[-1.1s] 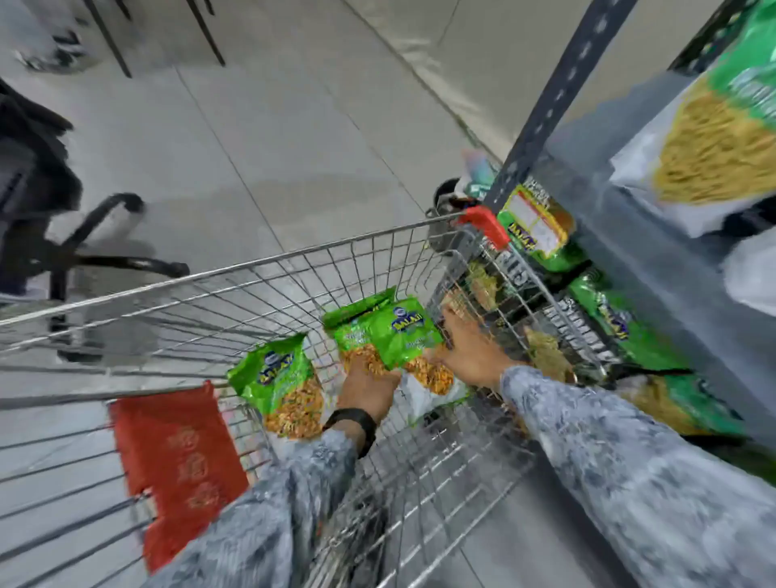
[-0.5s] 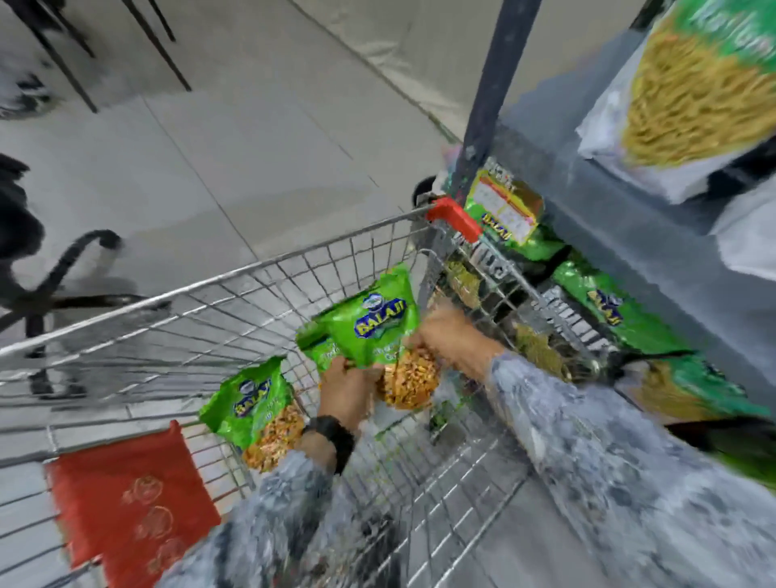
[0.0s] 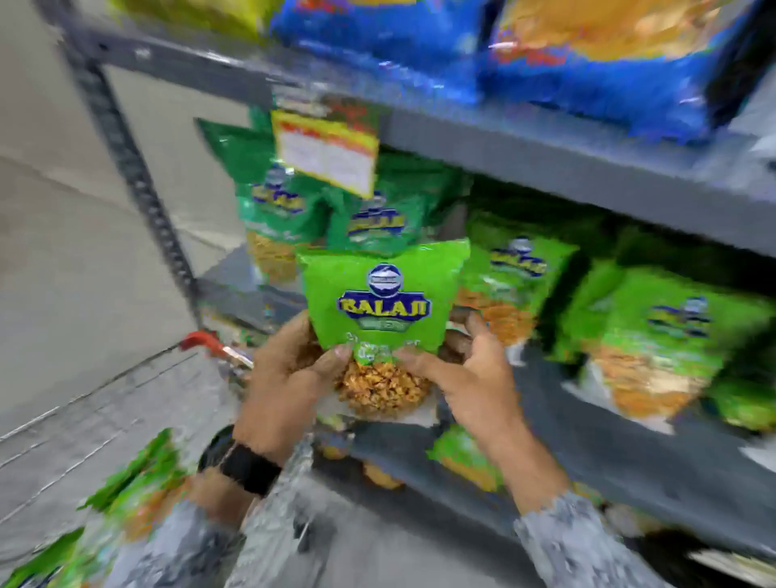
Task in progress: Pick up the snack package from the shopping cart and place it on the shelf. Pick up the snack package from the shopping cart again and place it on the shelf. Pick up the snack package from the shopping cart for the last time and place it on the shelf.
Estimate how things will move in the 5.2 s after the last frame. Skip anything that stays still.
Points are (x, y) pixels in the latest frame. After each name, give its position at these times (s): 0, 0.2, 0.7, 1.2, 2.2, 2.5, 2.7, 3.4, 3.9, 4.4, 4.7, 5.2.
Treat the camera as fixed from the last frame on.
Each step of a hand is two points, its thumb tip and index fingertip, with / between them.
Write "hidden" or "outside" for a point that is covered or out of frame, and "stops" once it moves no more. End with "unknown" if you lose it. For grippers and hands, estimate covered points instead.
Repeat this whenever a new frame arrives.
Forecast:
green Balaji Chana Jor Garam packet: (383, 327) (482, 306) (460, 298) (427, 292) stops
green Balaji Chana Jor Garam packet: (143, 491) (143, 491) (143, 491) (144, 482) (146, 461) (268, 351) (484, 341) (639, 358) (627, 355) stops
green Balaji Chana Jor Garam packet: (42, 564) (42, 564) (42, 564) (42, 564) (42, 564) (42, 564) (42, 564) (42, 564) (42, 564) outside outside (100, 480)
left hand: (350, 357)/(354, 326) (467, 315)/(471, 296) (448, 305)/(440, 275) (177, 392)/(174, 365) (145, 496)/(143, 485) (260, 402)/(249, 361) (456, 381)/(448, 343) (611, 391)/(573, 336) (252, 365)/(208, 306) outside outside (108, 512)/(111, 509)
right hand: (395, 359)/(422, 324) (505, 332)/(525, 322) (484, 332)/(508, 329) (238, 389)/(246, 354) (156, 472)/(165, 461) (289, 388)/(297, 371) (485, 382)/(499, 369) (647, 392)/(703, 373) (315, 361)/(320, 284) (71, 572)/(82, 530) outside (106, 520)/(129, 505)

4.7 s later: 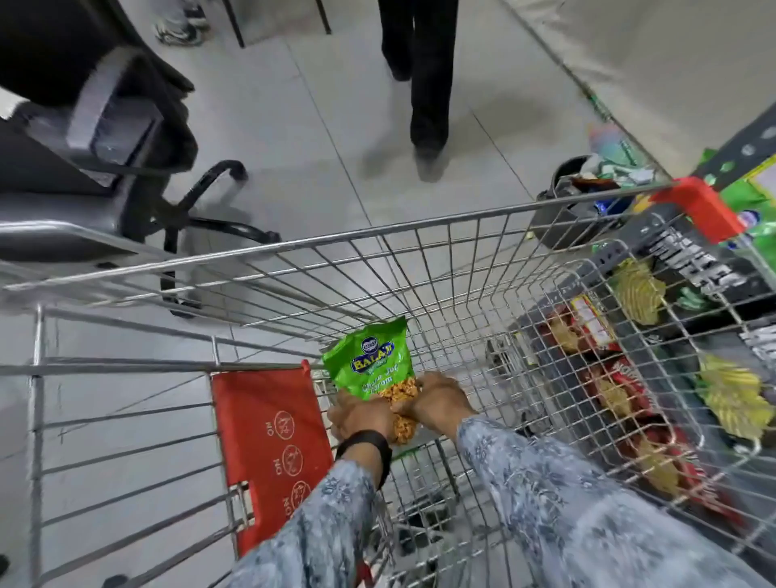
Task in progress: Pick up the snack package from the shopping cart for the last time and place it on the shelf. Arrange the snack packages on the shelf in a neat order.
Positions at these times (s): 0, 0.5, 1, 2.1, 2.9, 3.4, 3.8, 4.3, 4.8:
green Balaji Chana Jor Garam packet: (380, 376) (527, 334) hidden hidden hidden hidden hidden hidden hidden
left hand: (370, 399)/(338, 390) (523, 379)/(512, 370) unknown
right hand: (396, 412)/(417, 395) (560, 416)/(569, 403) unknown

